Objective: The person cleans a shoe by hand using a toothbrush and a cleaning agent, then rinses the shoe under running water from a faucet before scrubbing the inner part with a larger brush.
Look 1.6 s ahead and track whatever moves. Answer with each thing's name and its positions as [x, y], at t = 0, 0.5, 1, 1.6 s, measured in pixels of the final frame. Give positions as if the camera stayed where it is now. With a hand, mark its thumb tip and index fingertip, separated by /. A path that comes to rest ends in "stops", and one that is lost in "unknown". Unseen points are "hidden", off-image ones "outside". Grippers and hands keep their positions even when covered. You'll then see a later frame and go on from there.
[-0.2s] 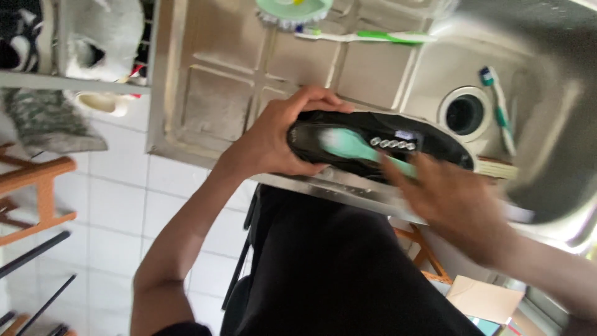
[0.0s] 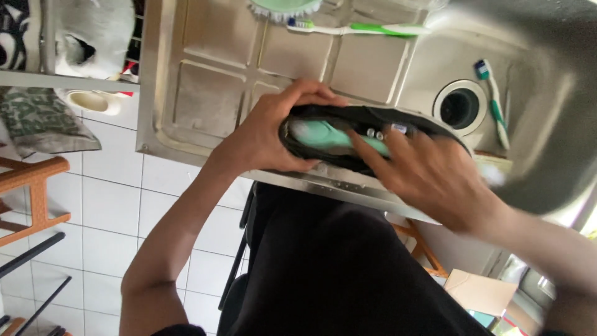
mint green scrub brush: [359, 142] [359, 152] [359, 150] [388, 157]
black shoe: [373, 138] [373, 142] [375, 140] [382, 150]
left hand: [325, 168]/[336, 102] [325, 169]/[339, 103] [327, 169]/[344, 102] [332, 172]/[352, 113]
right hand: [412, 156]/[366, 140] [404, 155]/[365, 142] [405, 161]/[368, 143] [433, 159]/[382, 149]

